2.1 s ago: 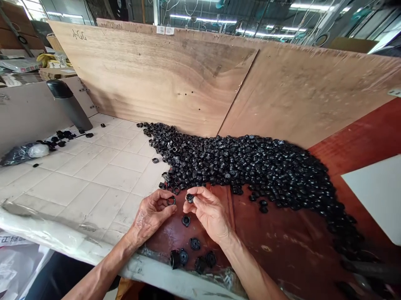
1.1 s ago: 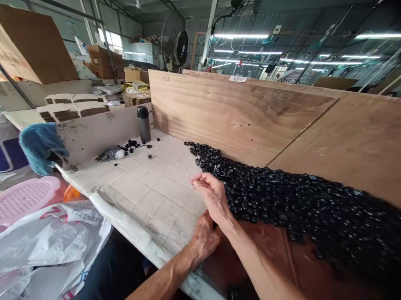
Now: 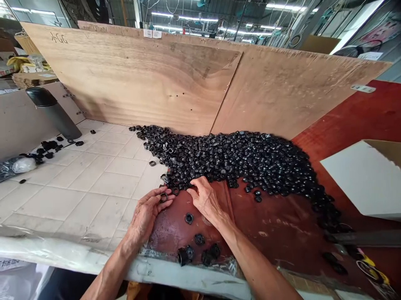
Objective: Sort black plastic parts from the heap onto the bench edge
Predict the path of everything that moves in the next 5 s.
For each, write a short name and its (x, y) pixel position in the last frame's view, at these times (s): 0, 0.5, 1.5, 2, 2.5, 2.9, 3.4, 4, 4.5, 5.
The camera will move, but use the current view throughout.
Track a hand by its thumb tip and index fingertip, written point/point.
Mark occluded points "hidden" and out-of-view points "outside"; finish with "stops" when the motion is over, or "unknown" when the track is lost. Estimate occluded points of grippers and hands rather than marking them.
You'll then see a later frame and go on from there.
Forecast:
round black plastic part: (164, 197) (166, 194) (180, 201) (177, 203) (177, 204) (180, 201) (178, 201) (179, 203) (179, 203) (190, 217)
left hand: (163, 195)/(167, 189) (166, 196)/(167, 188) (179, 205)/(176, 196) (178, 208)/(176, 200) (179, 208)/(176, 199) (178, 206)/(178, 198) (177, 205)/(175, 197) (178, 208)/(178, 202) (179, 207)/(176, 203) (179, 206)/(179, 196)
right hand: (192, 189)/(189, 185) (196, 193)/(190, 194) (182, 202)/(178, 199) (181, 203)/(178, 201) (181, 203)/(177, 199) (183, 200)/(181, 200) (182, 203)/(183, 208) (180, 204)/(181, 207) (180, 206)/(179, 205) (189, 198)/(184, 191)

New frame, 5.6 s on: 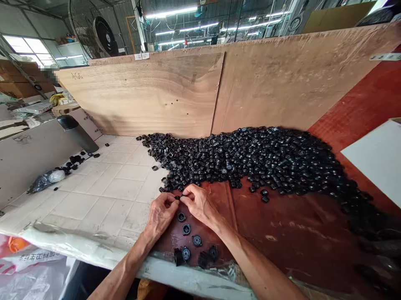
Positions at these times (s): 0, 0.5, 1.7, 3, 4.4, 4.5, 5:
round black plastic part: (177, 197) (177, 195) (179, 198) (180, 200) (201, 232) stops
left hand: (177, 201)/(176, 204) (177, 198)/(177, 192) (179, 200)/(181, 194) (181, 203)/(183, 198) (175, 202)/(178, 194) stops
right hand: (183, 198)/(183, 198) (182, 198)/(178, 193) (183, 192)/(185, 204) (181, 197)/(185, 203) (193, 198)/(186, 196) (188, 197)/(184, 196) (182, 198)/(180, 196)

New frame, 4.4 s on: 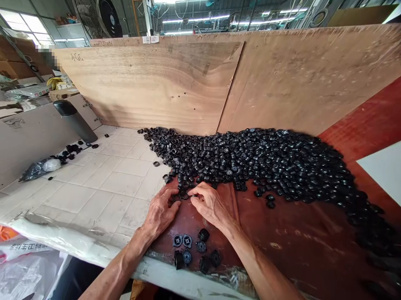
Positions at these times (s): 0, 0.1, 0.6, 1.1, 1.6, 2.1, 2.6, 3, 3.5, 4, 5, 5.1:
round black plastic part: (175, 197) (174, 198) (181, 197) (183, 196) (182, 196) (181, 195) (180, 195) (181, 200) (187, 225) stops
left hand: (176, 201)/(179, 192) (176, 201)/(179, 194) (183, 201)/(179, 195) (183, 201)/(181, 195) (182, 201)/(182, 193) (182, 200)/(181, 193) (183, 200)/(181, 195) (184, 203)/(184, 197) (177, 212)/(173, 216) (175, 198)/(179, 197) (178, 202)/(184, 193) (180, 203)/(184, 192)
right hand: (195, 198)/(189, 196) (191, 197)/(187, 195) (185, 198)/(182, 196) (187, 197)/(184, 195) (184, 194)/(184, 197) (186, 193)/(187, 204) (185, 196)/(187, 204) (184, 197)/(185, 202) (194, 199)/(197, 202) (195, 198)/(192, 195) (188, 199)/(186, 194) (188, 198)/(188, 194)

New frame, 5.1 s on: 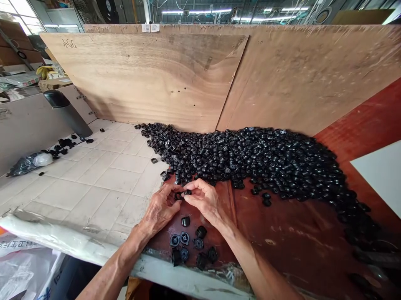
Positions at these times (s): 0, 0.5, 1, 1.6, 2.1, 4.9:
round black plastic part: (178, 196) (180, 195) (182, 193) (181, 192) (181, 193) (164, 233)
left hand: (177, 200)/(182, 190) (182, 200)/(180, 191) (184, 198)/(181, 191) (182, 197)/(181, 191) (182, 198)/(183, 191) (180, 202)/(182, 198)

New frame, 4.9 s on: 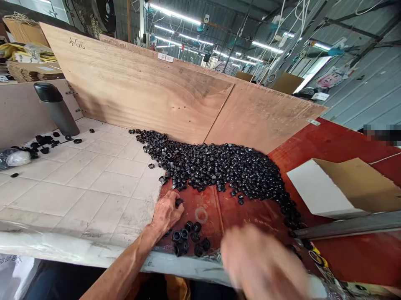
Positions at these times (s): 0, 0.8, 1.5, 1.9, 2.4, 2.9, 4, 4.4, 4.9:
round black plastic part: (179, 202) (177, 193) (180, 189) (183, 192) (184, 193) (184, 195) (184, 195) (182, 190) (182, 194)
left hand: (178, 204)/(180, 200) (182, 196)/(178, 192) (183, 193)/(180, 188) (184, 196)/(182, 191) (185, 196)/(184, 192) (183, 198)/(186, 193) (187, 197)/(183, 194) (184, 194)/(180, 191) (183, 197)/(184, 193)

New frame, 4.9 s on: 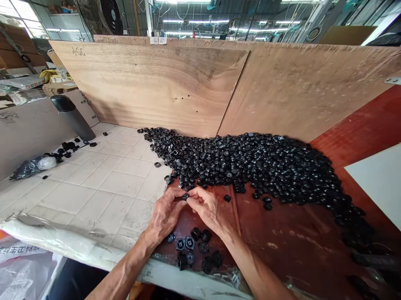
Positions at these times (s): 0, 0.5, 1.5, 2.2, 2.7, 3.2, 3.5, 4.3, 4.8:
round black plastic part: (185, 197) (181, 230) stops
left hand: (186, 200)/(187, 195) (172, 182)/(160, 176) (188, 203)/(187, 191) (190, 199)/(186, 190) (188, 198)/(185, 190) (190, 202)/(185, 193) stops
right hand: (188, 199)/(187, 199) (205, 192)/(215, 202) (201, 207)/(198, 204) (197, 197)/(193, 189) (193, 198)/(189, 192) (191, 195)/(188, 187) (192, 198)/(188, 195) (191, 197)/(188, 192) (194, 199)/(191, 189)

